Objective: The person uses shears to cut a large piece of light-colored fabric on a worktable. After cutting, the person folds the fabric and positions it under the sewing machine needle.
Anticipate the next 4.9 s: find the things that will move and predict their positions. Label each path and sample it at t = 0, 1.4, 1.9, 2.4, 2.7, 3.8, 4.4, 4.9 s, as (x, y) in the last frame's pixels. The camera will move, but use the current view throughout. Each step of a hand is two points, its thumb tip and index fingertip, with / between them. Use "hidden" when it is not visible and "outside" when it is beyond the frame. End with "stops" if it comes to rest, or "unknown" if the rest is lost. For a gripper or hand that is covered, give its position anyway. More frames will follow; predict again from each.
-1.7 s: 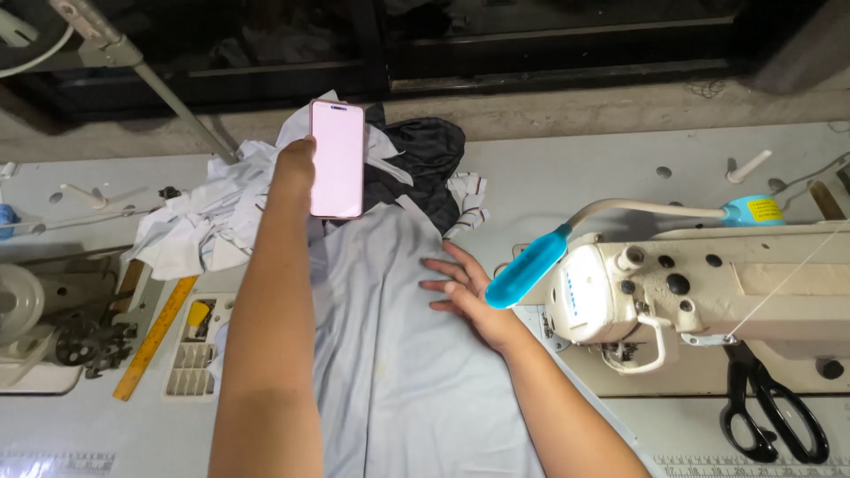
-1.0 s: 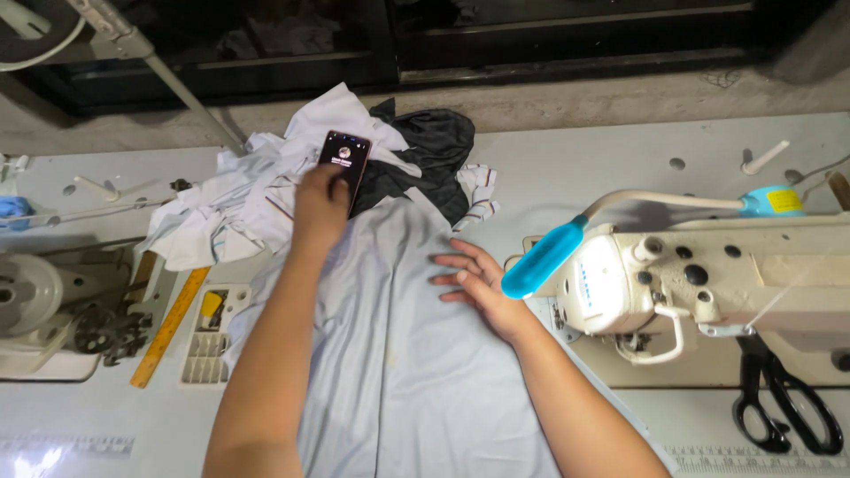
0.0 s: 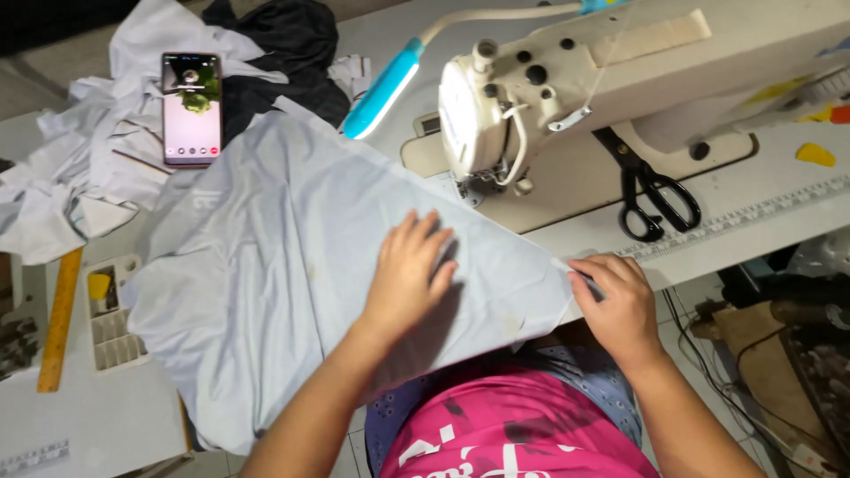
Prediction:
black tailor's shears: (641, 183) (634, 181) (633, 184) (634, 183) (636, 190) (652, 404) (645, 378) (631, 368)
left hand: (453, 268)/(450, 232) (187, 198)/(143, 149) (185, 194)/(151, 143) (176, 196)/(155, 147) (222, 184)/(192, 133) (494, 315)/(484, 316) (498, 328)/(483, 320) (496, 319)/(490, 320)
right hand: (569, 274)/(568, 262) (639, 227)/(656, 202) (631, 225)/(656, 201) (634, 223)/(657, 201) (640, 226)/(650, 211) (691, 451)/(668, 430) (683, 426)/(663, 415) (671, 436)/(652, 412)

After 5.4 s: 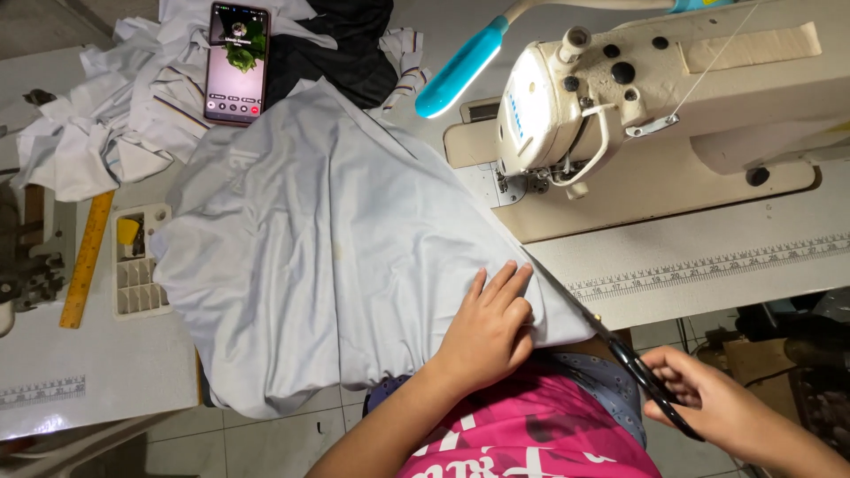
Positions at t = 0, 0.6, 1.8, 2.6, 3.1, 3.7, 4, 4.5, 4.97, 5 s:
large light grey fabric: (343, 252) (344, 246) (343, 249) (344, 249) (355, 245) (313, 244) (306, 254) (299, 265) stops
black tailor's shears: (618, 348) (640, 373) (610, 349) (610, 354) (624, 370) (582, 388) (589, 401) (584, 395) (576, 379) (576, 378)
left hand: (524, 335)/(519, 320) (518, 321)/(514, 316) (517, 331)/(516, 325) (513, 307)/(522, 276) (355, 251)/(309, 220) (284, 215)/(259, 168) (435, 311)/(432, 290) (494, 337)/(488, 332) stops
right hand: (643, 408)/(635, 383) (677, 419)/(656, 406) (645, 395)/(620, 384) (646, 396)/(622, 391) (657, 422)/(641, 409) (618, 458)/(599, 433) (613, 451)/(591, 432) (612, 449)/(587, 440) (591, 427)/(579, 420) (592, 426)/(579, 419)

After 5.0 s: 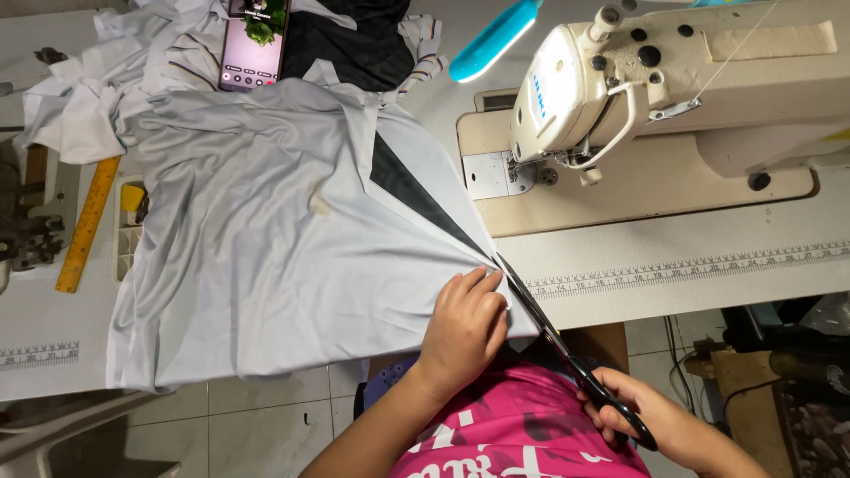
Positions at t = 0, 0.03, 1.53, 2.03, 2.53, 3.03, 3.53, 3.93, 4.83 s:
black tailor's shears: (578, 362) (578, 362) (559, 347) (557, 355) (560, 350) (553, 340) stops
left hand: (502, 310)/(498, 308) (502, 310)/(498, 307) (496, 271)/(486, 218) (495, 274)/(483, 215) (496, 273)/(484, 212) (497, 274)/(480, 207) (485, 254)/(498, 229) (487, 252)/(504, 254) (497, 243)/(500, 255)
right hand: (592, 408)/(580, 403) (592, 408)/(579, 402) (571, 391)/(573, 393) (566, 400)/(566, 400) (571, 391)/(569, 395) (561, 383)/(558, 382) (553, 405)/(579, 389) (550, 401)/(582, 379) (549, 387)/(574, 375)

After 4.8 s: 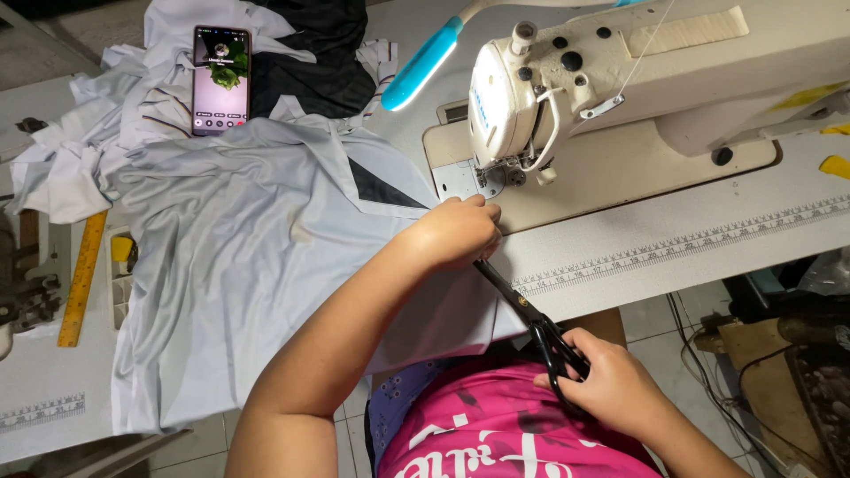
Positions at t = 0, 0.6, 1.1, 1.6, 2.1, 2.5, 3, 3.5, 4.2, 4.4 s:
left hand: (475, 247)/(479, 258) (475, 242)/(474, 249) (489, 248)/(486, 246) (493, 249)/(489, 249) (493, 253)/(494, 246) (494, 255)/(493, 249) (500, 254)/(498, 246) (492, 235)/(484, 240) (403, 219)/(391, 198) (396, 189)/(379, 147)
right hand: (540, 382)/(564, 366) (549, 372)/(547, 371) (542, 373)/(541, 367) (542, 374)/(544, 373) (552, 372)/(542, 364) (547, 371)/(553, 371) (545, 358)/(552, 360) (542, 353)/(558, 359) (554, 364)/(556, 367) (554, 366)/(556, 372)

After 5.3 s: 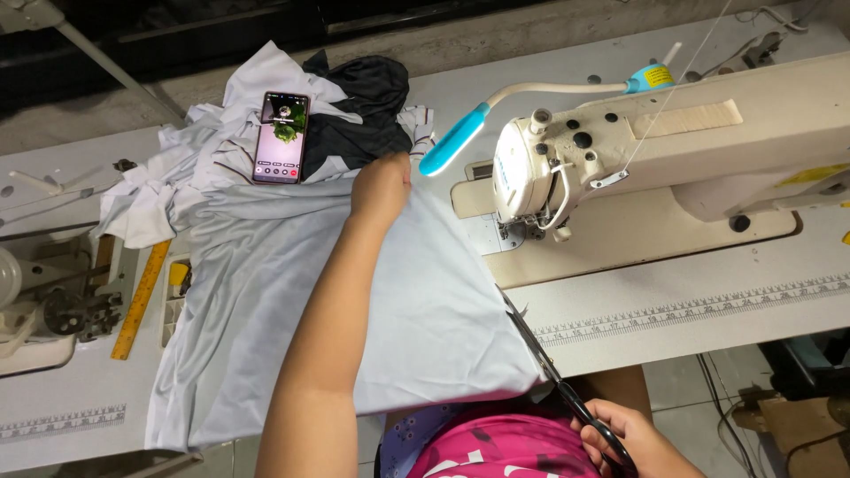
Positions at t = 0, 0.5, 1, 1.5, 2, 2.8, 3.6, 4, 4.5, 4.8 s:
large light grey fabric: (365, 292) (361, 291) (362, 290) (365, 291) (360, 293) (356, 296) (365, 291) (341, 297) (350, 294) (347, 294)
black tailor's shears: (564, 386) (566, 385) (568, 388) (571, 387) (572, 390) (571, 390) (574, 392) (578, 397) (580, 399) (586, 402)
left hand: (396, 182)/(404, 181) (385, 191)/(392, 190) (391, 175)/(393, 170) (395, 177)/(402, 180) (389, 202)/(388, 199) (390, 209)/(392, 206) (401, 163)/(400, 164) (421, 165)/(432, 156) (477, 274)/(482, 255) (482, 285)/(495, 271)
right hand: (578, 425)/(577, 433) (582, 427)/(578, 434) (586, 428)/(579, 436) (588, 430)/(584, 441) (590, 433)/(586, 441) (587, 432)/(583, 440) (593, 435)/(586, 443) (595, 435)/(593, 449) (606, 427)/(589, 447) (599, 445)/(593, 448)

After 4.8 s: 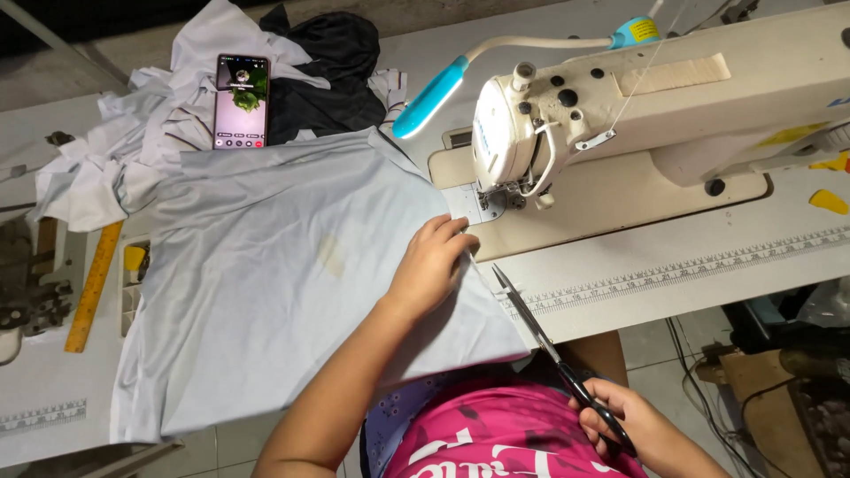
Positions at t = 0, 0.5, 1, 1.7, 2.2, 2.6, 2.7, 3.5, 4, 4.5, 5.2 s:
black tailor's shears: (564, 369) (593, 387) (581, 403) (569, 400) (559, 391) (544, 374) (542, 371) (538, 369) (542, 365) (540, 361) (543, 354)
left hand: (460, 258)/(473, 242) (485, 251)/(474, 241) (474, 269)/(471, 262) (497, 278)/(486, 282) (494, 286)/(495, 286) (489, 281)/(491, 288) (488, 279)/(487, 285) (502, 272)/(495, 282) (501, 273)/(494, 283) (506, 270)/(499, 281) (509, 273)/(501, 282)
right hand: (578, 410)/(572, 413) (601, 448)/(602, 429) (586, 459)/(596, 446) (563, 471)/(589, 450) (549, 461)/(583, 440) (531, 435)/(564, 429) (533, 433)/(559, 425) (540, 407)/(542, 403) (562, 412)/(553, 403) (544, 395)/(547, 396) (560, 394)/(550, 385)

